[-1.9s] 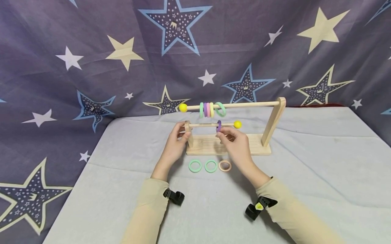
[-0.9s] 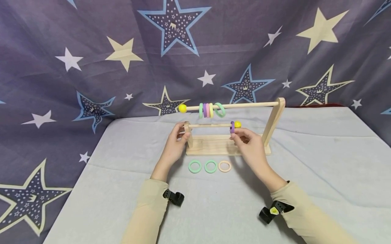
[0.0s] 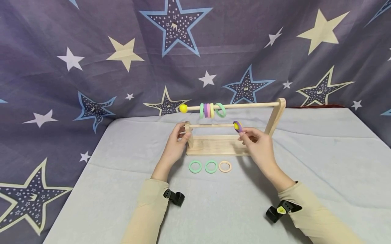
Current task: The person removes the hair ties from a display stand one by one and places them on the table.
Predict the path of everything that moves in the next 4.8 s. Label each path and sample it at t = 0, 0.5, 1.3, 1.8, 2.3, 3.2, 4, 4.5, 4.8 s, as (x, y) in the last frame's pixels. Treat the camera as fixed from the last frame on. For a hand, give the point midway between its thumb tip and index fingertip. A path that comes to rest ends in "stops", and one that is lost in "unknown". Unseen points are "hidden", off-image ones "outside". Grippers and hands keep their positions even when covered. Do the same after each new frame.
purple hair tie: (238, 127) (245, 125) (249, 131) (243, 145) (240, 154) (237, 164) stops
right hand: (236, 131) (239, 129) (244, 136) (241, 150) (240, 158) (237, 167) (237, 166) (235, 158) (236, 152)

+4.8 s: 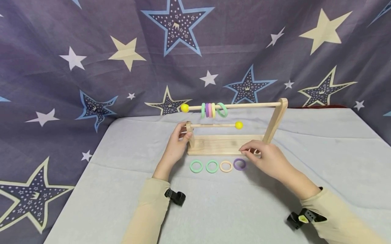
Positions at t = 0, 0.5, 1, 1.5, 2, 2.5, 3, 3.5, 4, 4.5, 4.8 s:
right hand: (238, 152) (251, 141) (267, 135) (279, 129) (278, 123) (271, 121) (267, 123) stops

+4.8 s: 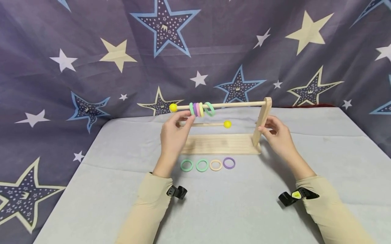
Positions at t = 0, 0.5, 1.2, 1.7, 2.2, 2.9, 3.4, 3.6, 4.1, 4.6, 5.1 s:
mint green hair tie: (192, 109) (191, 109) (183, 109) (175, 109) (169, 108) (168, 114) (185, 125) (192, 128) (214, 139) (232, 149) (241, 154)
left hand: (189, 114) (187, 113) (176, 113) (169, 113) (164, 113) (167, 120) (182, 131) (189, 135) (208, 144) (224, 154) (234, 157)

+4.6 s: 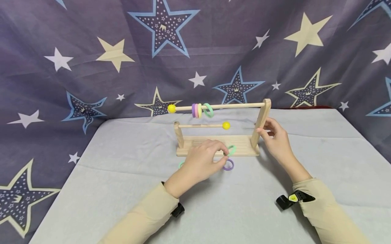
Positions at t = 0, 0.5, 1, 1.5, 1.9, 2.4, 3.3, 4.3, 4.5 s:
mint green hair tie: (231, 150) (240, 155) (248, 158) (246, 164) (243, 164) stops
left hand: (223, 155) (233, 158) (242, 161) (240, 166) (236, 168) (236, 162) (216, 142) (187, 122) (187, 119)

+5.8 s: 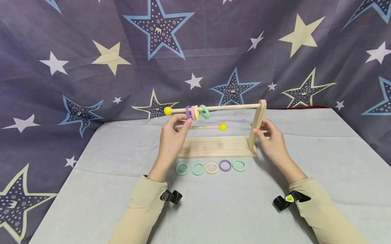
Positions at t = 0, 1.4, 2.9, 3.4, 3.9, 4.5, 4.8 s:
purple hair tie: (188, 113) (175, 113) (165, 111) (165, 116) (169, 121) (176, 125) (179, 129)
left hand: (186, 118) (168, 118) (159, 115) (161, 121) (165, 126) (173, 131) (175, 135)

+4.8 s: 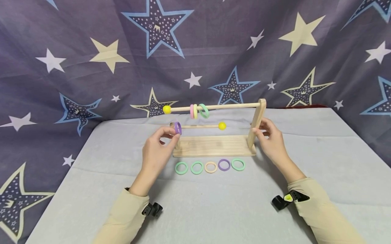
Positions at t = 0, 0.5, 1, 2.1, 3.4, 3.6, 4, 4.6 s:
purple hair tie: (178, 128) (189, 134) (197, 139) (201, 155) (224, 163) (229, 163) (237, 165) (242, 174)
left hand: (174, 134) (184, 140) (191, 145) (193, 159) (215, 166) (220, 165) (227, 167) (232, 175)

